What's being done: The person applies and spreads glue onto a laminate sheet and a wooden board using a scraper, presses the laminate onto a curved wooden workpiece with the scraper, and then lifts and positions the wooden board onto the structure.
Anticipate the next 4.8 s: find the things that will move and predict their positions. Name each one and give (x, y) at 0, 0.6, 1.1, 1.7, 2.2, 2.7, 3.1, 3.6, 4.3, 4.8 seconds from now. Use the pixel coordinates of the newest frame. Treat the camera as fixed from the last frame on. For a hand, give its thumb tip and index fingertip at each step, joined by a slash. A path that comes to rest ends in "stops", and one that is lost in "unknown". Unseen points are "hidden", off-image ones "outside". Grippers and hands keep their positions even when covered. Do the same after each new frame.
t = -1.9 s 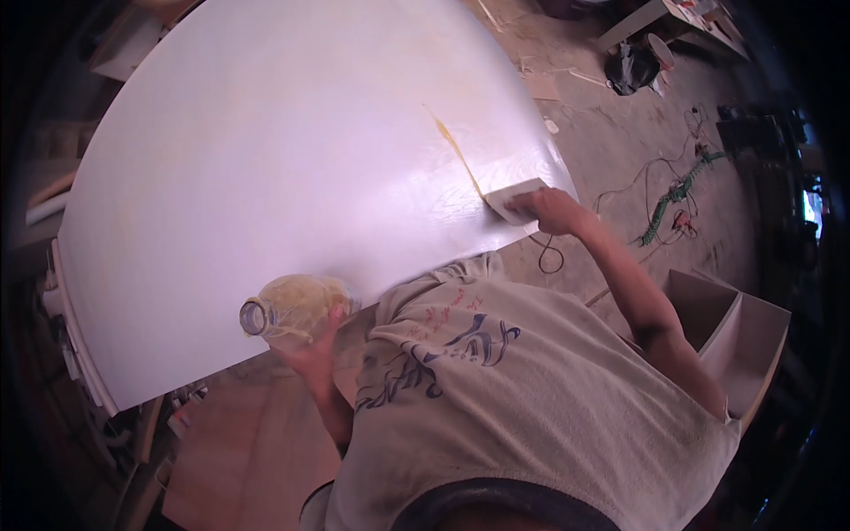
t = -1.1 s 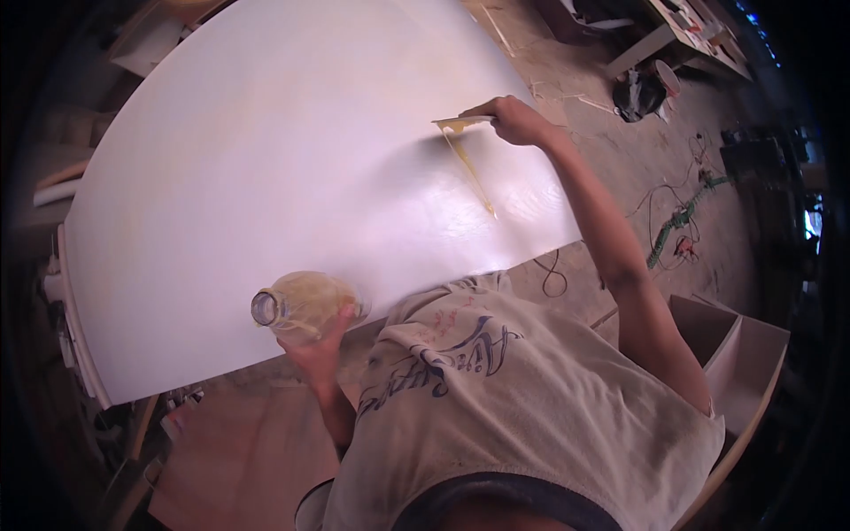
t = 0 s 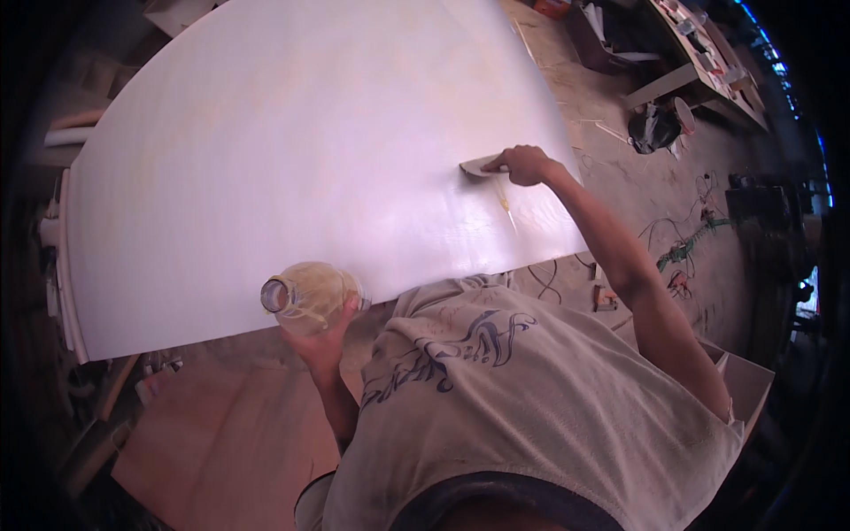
clear plastic glue bottle: (313, 295) (319, 330) (315, 343) (322, 339) (317, 326) (315, 332) (305, 317) (302, 331) (298, 358) (291, 347)
flat gray glue scraper: (483, 166) (510, 274) (489, 191) (519, 202) (546, 278) (485, 155) (459, 156) (480, 187) (517, 249) (440, 158)
left hand: (353, 299)/(295, 279) (354, 341)/(301, 310) (349, 348)/(294, 326) (358, 345)/(304, 320) (354, 337)/(292, 311) (348, 336)/(300, 317) (342, 319)/(293, 304) (336, 333)/(284, 317) (328, 363)/(280, 347) (323, 347)/(270, 332)
right hand: (520, 170)/(488, 170) (547, 283)/(518, 271) (516, 203)/(487, 188) (553, 215)/(520, 204) (578, 275)/(551, 264) (518, 158)/(493, 146) (485, 151)/(463, 147) (508, 200)/(473, 190) (548, 261)/(532, 244) (468, 165)/(441, 157)

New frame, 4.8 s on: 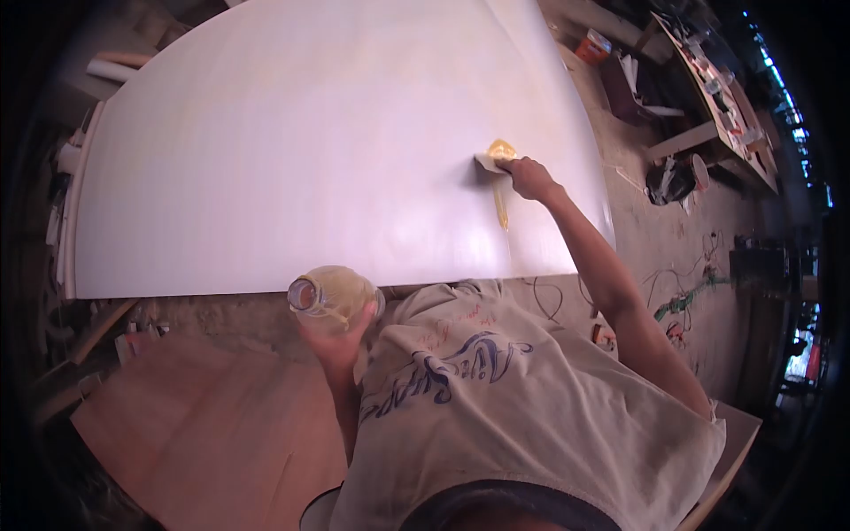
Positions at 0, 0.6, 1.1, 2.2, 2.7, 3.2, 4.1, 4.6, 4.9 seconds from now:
clear plastic glue bottle: (335, 299) (324, 284) (327, 313) (610, 331) (671, 282) (695, 139) outside outside outside
flat gray glue scraper: (495, 162) (485, 177) (494, 249) (754, 301) (755, 241) (756, 174) outside outside outside
left hand: (371, 304)/(314, 279) (360, 287)/(305, 267) (362, 323)/(311, 295) (618, 350)/(611, 318) (676, 299)/(671, 275) (703, 152)/(693, 132) outside outside outside
right hand: (520, 172)/(496, 161) (515, 184)/(489, 179) (528, 259)/(499, 252) (750, 325)/(756, 306) (757, 256)/(757, 246) (758, 180)/(758, 181) outside outside outside

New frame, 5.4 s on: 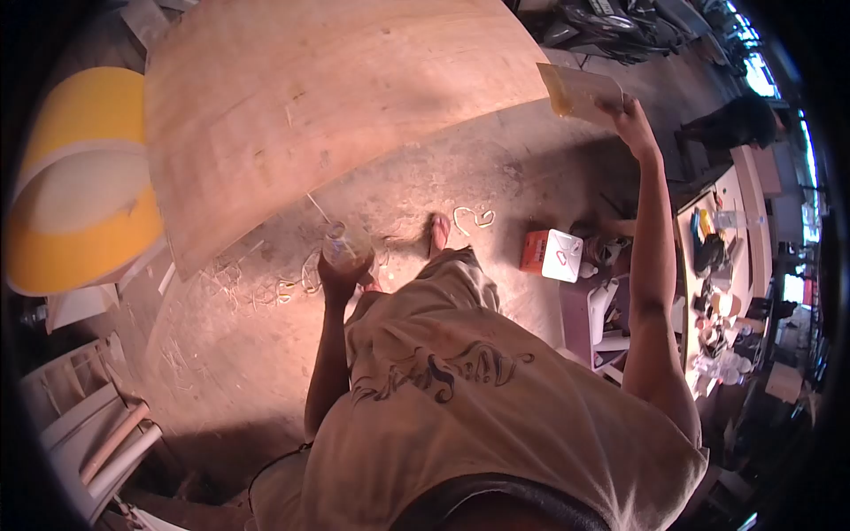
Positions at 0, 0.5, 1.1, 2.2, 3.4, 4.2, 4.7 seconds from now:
clear plastic glue bottle: (345, 248) (367, 170) (378, 167) (370, 175) (375, 172) (380, 165) (385, 159)
flat gray glue scraper: (580, 94) (515, 58) (511, 50) (568, 121) (543, 66) (516, 33) (500, 45)
left hand: (369, 258)/(343, 237) (382, 169)/(351, 165) (388, 169)/(372, 161) (369, 178)/(347, 169) (375, 170)/(347, 164) (393, 163)/(357, 158) (392, 157)/(366, 150)
right hand: (598, 100)/(598, 96) (526, 66)/(527, 63) (524, 49)/(525, 47) (582, 111)/(567, 107) (567, 65)/(552, 65) (537, 42)/(530, 38) (511, 46)/(500, 40)

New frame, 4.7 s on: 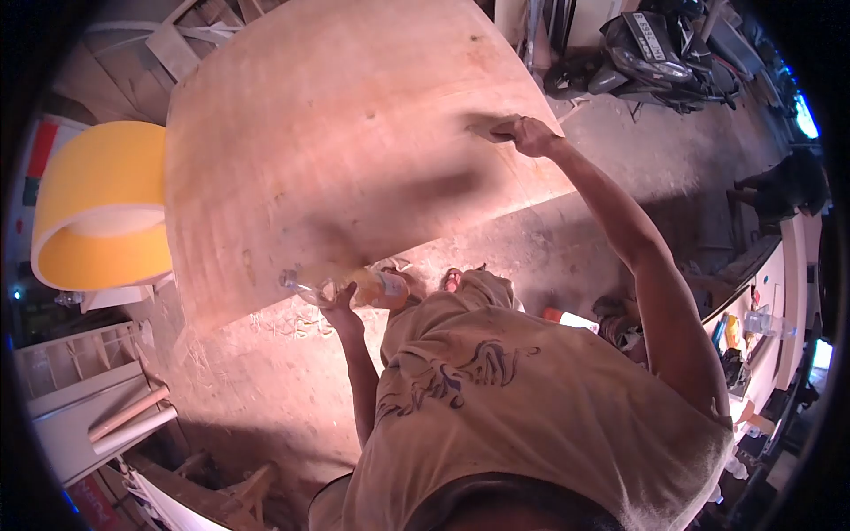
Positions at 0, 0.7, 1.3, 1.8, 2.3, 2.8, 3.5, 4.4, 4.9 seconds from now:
clear plastic glue bottle: (345, 287) (344, 286) (345, 287) (342, 287) (343, 287) (347, 287) (310, 303) (249, 323) (256, 322)
flat gray glue scraper: (502, 129) (524, 176) (472, 144) (487, 213) (401, 135) (456, 213) (374, 158) (392, 163) (403, 159)
left hand: (352, 287)/(329, 275) (353, 287)/(329, 273) (351, 293)/(330, 278) (351, 287)/(331, 277) (358, 288)/(336, 273) (343, 287)/(347, 279) (317, 306)/(299, 294) (253, 328)/(242, 317) (262, 329)/(258, 322)
right hand: (515, 130)/(502, 122) (552, 177)/(530, 163) (491, 149)/(467, 144) (508, 210)/(505, 196) (417, 118)/(405, 117) (479, 223)/(448, 216) (397, 152)/(384, 155) (419, 160)/(406, 154) (428, 158)/(413, 156)

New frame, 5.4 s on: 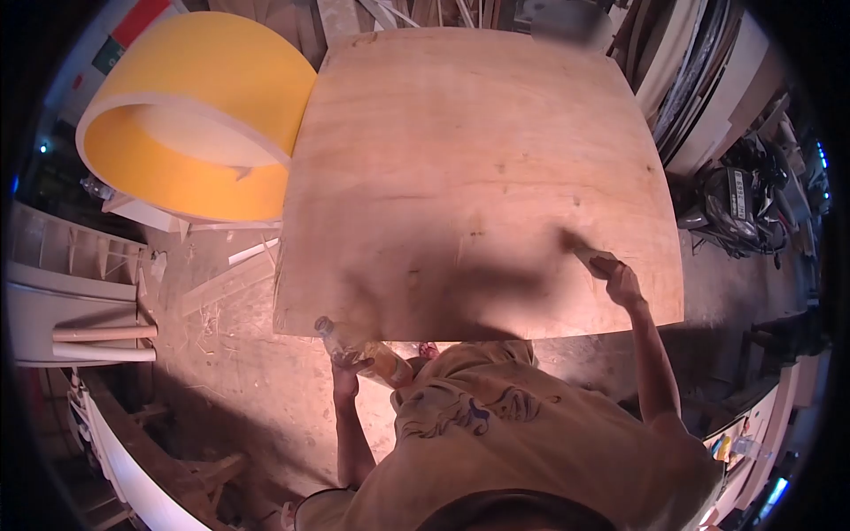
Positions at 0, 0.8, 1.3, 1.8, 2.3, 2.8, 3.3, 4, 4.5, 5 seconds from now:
clear plastic glue bottle: (363, 352) (377, 320) (377, 320) (378, 323) (379, 319) (379, 320) (382, 320) (384, 320) (369, 322) (366, 321)
flat gray glue scraper: (595, 262) (599, 233) (606, 328) (560, 217) (561, 243) (568, 257) (508, 170) (539, 310) (471, 187) (485, 249)
left hand: (372, 362)/(355, 337) (383, 329)/(361, 302) (381, 325)/(355, 302) (389, 334)/(369, 311) (388, 330)/(375, 307) (392, 330)/(375, 307) (395, 330)/(375, 306) (399, 330)/(378, 307) (387, 332)/(368, 311) (378, 329)/(358, 307)
right hand: (611, 270)/(601, 261) (619, 241)/(603, 233) (629, 323)/(611, 314) (580, 226)/(566, 217) (581, 258)/(562, 246) (596, 261)/(584, 245) (530, 178)/(512, 170) (564, 307)/(549, 293) (483, 181)/(475, 174) (508, 259)/(474, 252)

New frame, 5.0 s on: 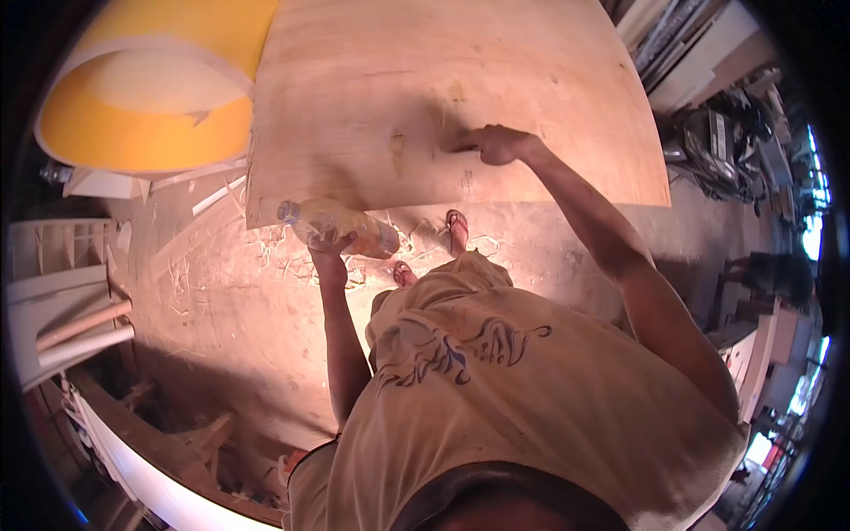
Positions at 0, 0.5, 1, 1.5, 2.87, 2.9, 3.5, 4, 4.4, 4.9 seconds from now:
clear plastic glue bottle: (339, 228) (341, 230) (279, 240) (274, 240) (269, 230) (267, 233) (215, 274) (198, 305) (203, 306) (205, 308)
flat gray glue scraper: (465, 143) (484, 198) (408, 109) (406, 127) (407, 424) (402, 427) (301, 354) (277, 243) stops
left hand: (352, 235)/(328, 214) (357, 244)/(339, 221) (290, 246)/(270, 229) (282, 250)/(258, 227) (258, 243)/(273, 214) (255, 243)/(271, 214) (216, 286)/(216, 261) (204, 316)/(201, 298) (207, 318)/(206, 302) (209, 318)/(207, 302)
right hand: (490, 153)/(453, 148) (514, 206)/(499, 194) (425, 110)/(413, 108) (430, 137)/(395, 131) (425, 483)/(426, 431) (422, 487)/(422, 435) (279, 379)/(316, 340) (255, 259)/(273, 241) stops

